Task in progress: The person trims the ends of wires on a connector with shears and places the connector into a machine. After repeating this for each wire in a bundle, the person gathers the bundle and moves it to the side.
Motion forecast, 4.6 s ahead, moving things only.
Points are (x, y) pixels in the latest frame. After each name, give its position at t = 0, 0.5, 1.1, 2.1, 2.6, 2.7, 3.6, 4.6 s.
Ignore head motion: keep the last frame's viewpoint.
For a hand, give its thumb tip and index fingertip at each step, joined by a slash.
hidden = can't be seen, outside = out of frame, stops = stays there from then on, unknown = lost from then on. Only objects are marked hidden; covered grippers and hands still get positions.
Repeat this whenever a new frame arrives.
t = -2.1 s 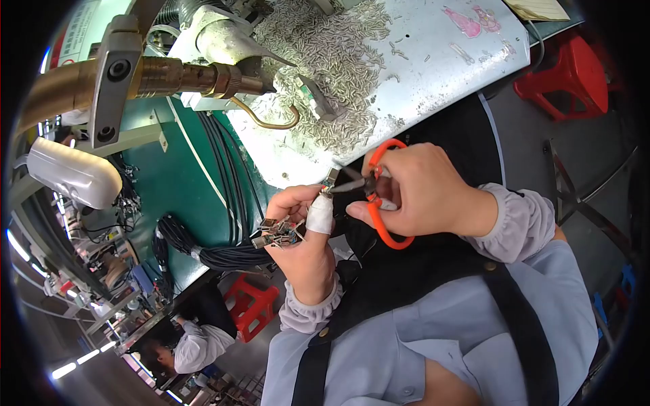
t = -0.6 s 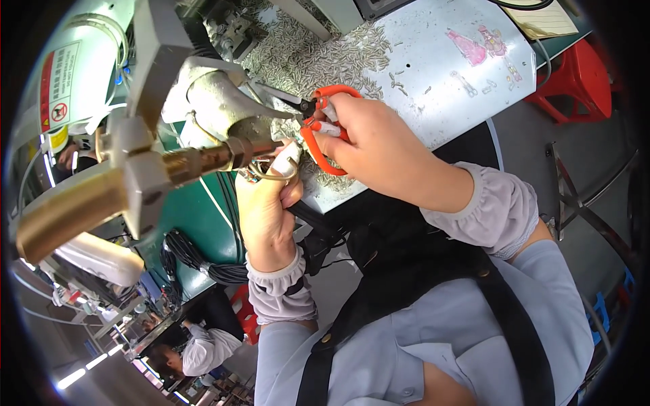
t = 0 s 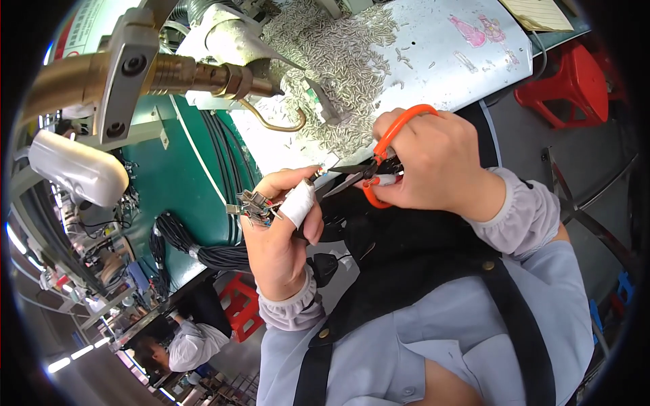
orange-handled shears: (374, 167) (376, 172) (388, 224) (375, 218) (453, 160) (440, 155) (439, 168) (387, 223)
bundle of black cables with connectors: (230, 258) (228, 279) (231, 266) (240, 256) (245, 264) (247, 266) (250, 266) (254, 264)
left hand: (306, 193)/(309, 171) (302, 216)/(309, 201) (313, 198)/(302, 185) (329, 193)/(316, 181) (334, 193)/(326, 175) (336, 195)/(329, 177) (351, 200)/(334, 172) (338, 209)/(328, 196)
right hand: (376, 163)/(389, 136) (395, 169)/(399, 142) (387, 238)/(423, 278) (377, 244)/(414, 267) (423, 204)/(408, 222) (391, 164)/(374, 175) (419, 122)/(416, 112) (367, 198)/(352, 189)

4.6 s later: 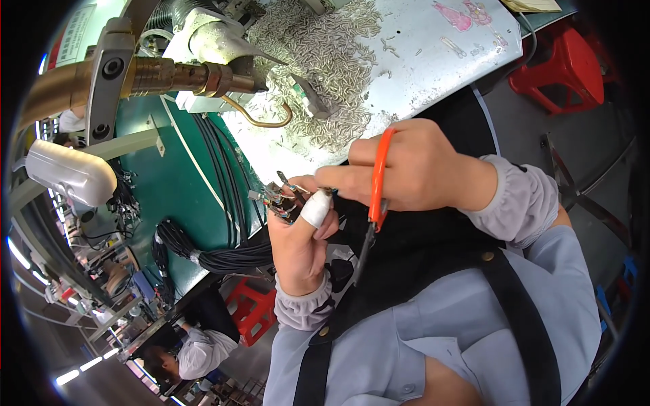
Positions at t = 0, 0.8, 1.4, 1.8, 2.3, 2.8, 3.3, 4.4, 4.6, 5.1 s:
orange-handled shears: (376, 211) (368, 182) (370, 209) (374, 186) (379, 138) (380, 127) (360, 186) (303, 33) (301, 39) (335, 113)
bundle of black cables with connectors: (242, 259) (241, 254) (245, 253) (248, 252) (250, 249) (247, 249) (240, 249) (204, 175) (203, 192) (224, 244)
left hand: (325, 199)/(315, 187) (328, 194)/(310, 187) (330, 193)/(315, 185) (340, 197)/(321, 186) (342, 193)/(326, 186) (329, 188)/(316, 180) (314, 187)/(300, 181) (277, 74)/(278, 72) (276, 82)/(277, 77) (311, 167)/(303, 154)
right hand: (354, 186)/(337, 177) (356, 190)/(349, 176) (357, 181)/(351, 177) (357, 190)/(356, 179) (350, 177)/(351, 179) (345, 166)/(350, 180) (356, 201)/(386, 188) (306, 45)/(324, 46) (306, 52)/(326, 53) (311, 122)/(325, 121)

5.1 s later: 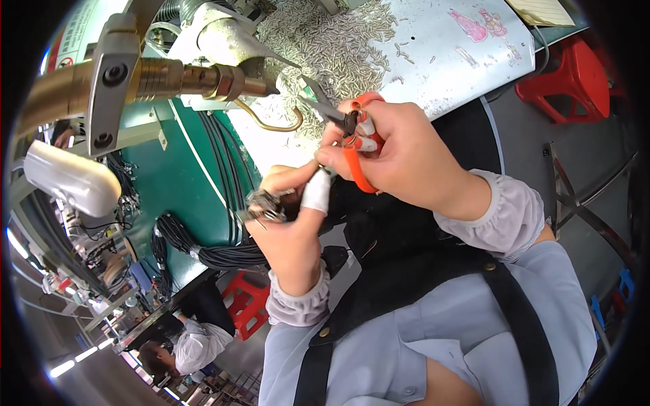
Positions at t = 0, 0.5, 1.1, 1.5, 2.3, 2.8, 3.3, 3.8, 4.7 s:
orange-handled shears: (352, 130) (388, 254) (372, 246) (370, 232) (406, 190) (380, 181) (351, 212) (379, 188) (530, 218)
bundle of black cables with connectors: (236, 257) (238, 283) (238, 276) (240, 264) (244, 259) (249, 261) (247, 261) (241, 257) (271, 268)
left hand: (324, 182)/(316, 168) (322, 215)/(312, 204) (315, 209)/(298, 197) (324, 197)/(307, 189) (334, 192)/(312, 183) (353, 200)/(330, 190) (340, 198)/(325, 177) (318, 200)/(303, 176) (201, 273)/(207, 253)
right hand: (328, 139)/(341, 136) (361, 225)/(353, 209) (363, 257)/(422, 294) (369, 227)/(426, 279) (362, 188)/(361, 179) (356, 192)/(351, 173) (358, 187)/(366, 179) (369, 198)/(391, 176) (484, 171)/(475, 153)

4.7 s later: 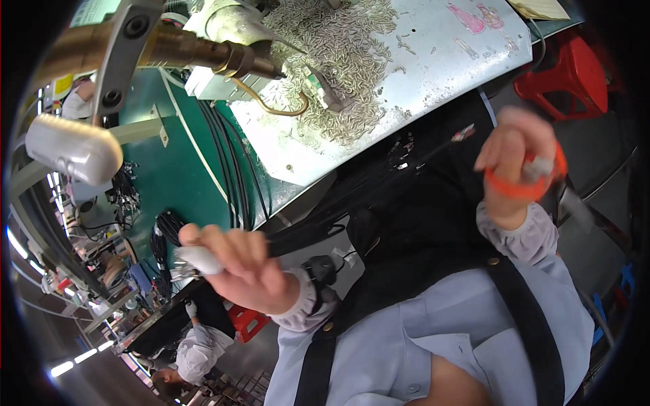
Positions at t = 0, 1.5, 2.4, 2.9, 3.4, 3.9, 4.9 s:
orange-handled shears: (543, 178) (393, 163) (379, 193) (397, 206) (396, 162) (381, 176) (332, 16)
bundle of black cables with connectors: (279, 242) (217, 305) (246, 256) (250, 258) (249, 252) (241, 251) (216, 161)
left hand: (202, 245)/(210, 223) (345, 232)/(354, 213) (317, 174)/(321, 158) (335, 194)/(331, 173) (343, 177)/(321, 172) (330, 180)/(316, 173) (302, 52)/(302, 54)
right hand: (495, 134)/(485, 117) (336, 192)/(340, 194) (362, 171)/(354, 154) (370, 175)/(366, 164) (359, 165)/(364, 156) (373, 193)/(406, 181) (338, 31)/(355, 34)

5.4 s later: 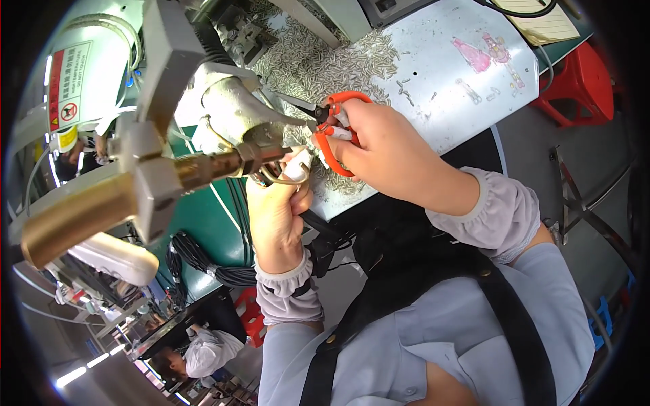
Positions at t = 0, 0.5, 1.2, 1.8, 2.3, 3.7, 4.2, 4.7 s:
orange-handled shears: (324, 118) (356, 252) (371, 296) (375, 246) (368, 245) (348, 139) (371, 214) (381, 212)
bundle of black cables with connectors: (236, 276) (264, 316) (265, 321) (262, 318) (263, 310) (247, 282) (260, 315) (265, 306)
left hand: (297, 162)/(299, 153) (353, 255)/(351, 245) (333, 266)/(326, 258) (333, 266)/(318, 257) (327, 251)/(318, 243) (309, 182)/(304, 167) (316, 250)/(310, 235) (326, 239)/(317, 229)
right hand: (331, 141)/(344, 135) (339, 248)/(354, 242) (360, 264)/(344, 258) (360, 252)/(363, 254) (367, 259)/(394, 251) (338, 163)/(354, 161) (346, 237)/(352, 259) (354, 230)/(355, 228)

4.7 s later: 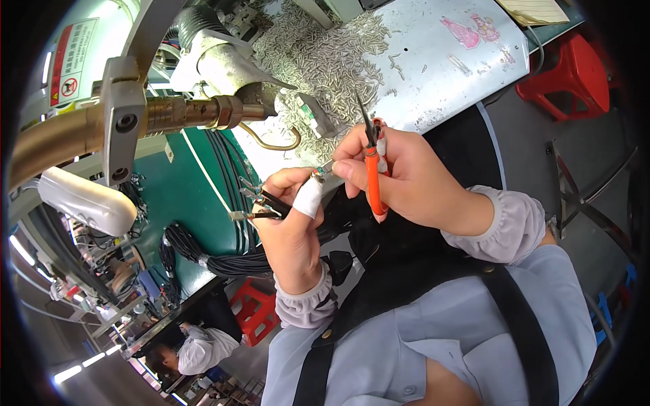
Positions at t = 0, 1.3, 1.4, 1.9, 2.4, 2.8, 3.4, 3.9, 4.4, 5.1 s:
orange-handled shears: (373, 152) (397, 191) (389, 180) (443, 120) (386, 155) (386, 197) (397, 233) (398, 184) (375, 199) (316, 64)
bundle of black cables with connectors: (244, 264) (244, 267) (241, 266) (240, 261) (255, 283) (255, 291) (255, 284) (262, 277) (258, 271) (222, 226)
left hand: (314, 186)/(305, 176) (315, 205)/(300, 195) (314, 201)/(300, 192) (313, 185)/(319, 173) (352, 220)/(355, 205) (342, 208)/(333, 195) (346, 216)/(345, 201) (350, 207)/(337, 197) (338, 198)/(328, 190) (288, 104)/(289, 100)
right hand: (344, 171)/(346, 173) (362, 206)/(369, 197) (359, 191)/(363, 185) (381, 123)/(372, 105) (365, 179)/(385, 194) (356, 202)/(361, 198) (370, 205)/(364, 196) (369, 197)/(372, 192) (371, 215)/(399, 203) (323, 84)/(340, 80)

